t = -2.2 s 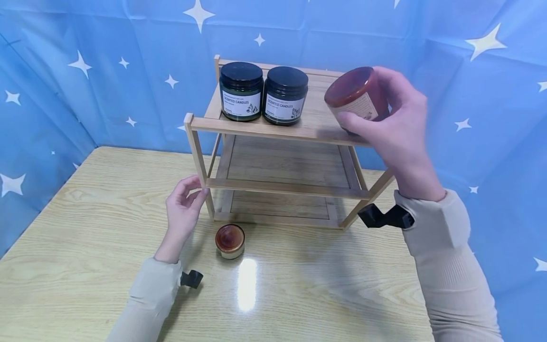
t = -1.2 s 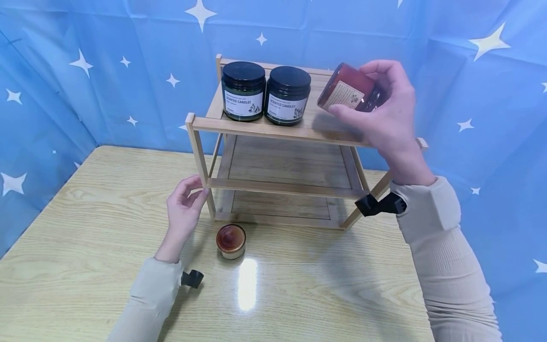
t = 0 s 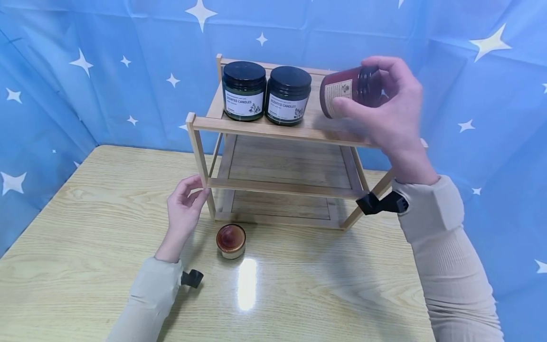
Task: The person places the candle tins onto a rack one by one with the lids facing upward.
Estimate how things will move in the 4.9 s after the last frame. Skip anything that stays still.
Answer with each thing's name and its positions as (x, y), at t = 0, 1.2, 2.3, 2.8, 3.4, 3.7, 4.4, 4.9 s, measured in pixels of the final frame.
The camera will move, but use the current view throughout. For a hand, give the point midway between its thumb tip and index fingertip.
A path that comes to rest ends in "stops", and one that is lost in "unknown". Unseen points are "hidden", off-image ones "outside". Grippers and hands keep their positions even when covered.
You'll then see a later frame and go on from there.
amber candle jar with black lid: (350, 92) (334, 100) stops
right hand: (357, 82) (338, 92) (364, 106) (360, 137) (347, 172) (332, 186) (298, 213) (276, 229)

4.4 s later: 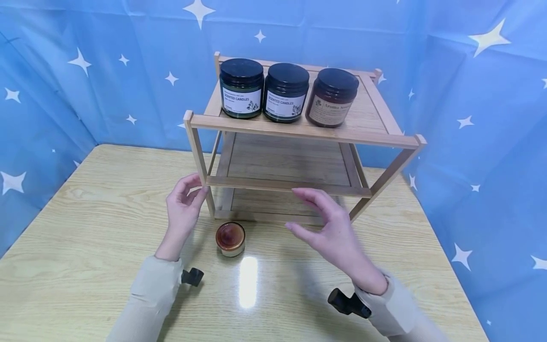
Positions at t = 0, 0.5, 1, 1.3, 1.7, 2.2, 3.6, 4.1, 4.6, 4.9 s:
amber candle jar with black lid: (230, 239) (230, 239) (230, 239) (230, 239) (230, 239) (232, 238) (268, 226) (303, 211) (337, 198) (358, 187)
right hand: (297, 211) (274, 227) (260, 234) (253, 236) (243, 240) (236, 239) (272, 229) (308, 213) (343, 196) (363, 184)

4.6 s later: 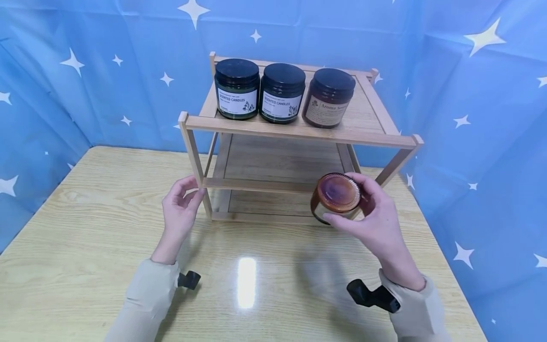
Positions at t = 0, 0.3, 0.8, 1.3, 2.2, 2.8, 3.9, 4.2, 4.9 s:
amber candle jar with black lid: (335, 199) (355, 188) (398, 157) (417, 109) (406, 97) (400, 100) (391, 98) (385, 101) (373, 102)
right hand: (340, 197) (361, 185) (402, 153) (420, 108) (403, 96) (399, 101) (397, 93) (392, 96) (376, 94)

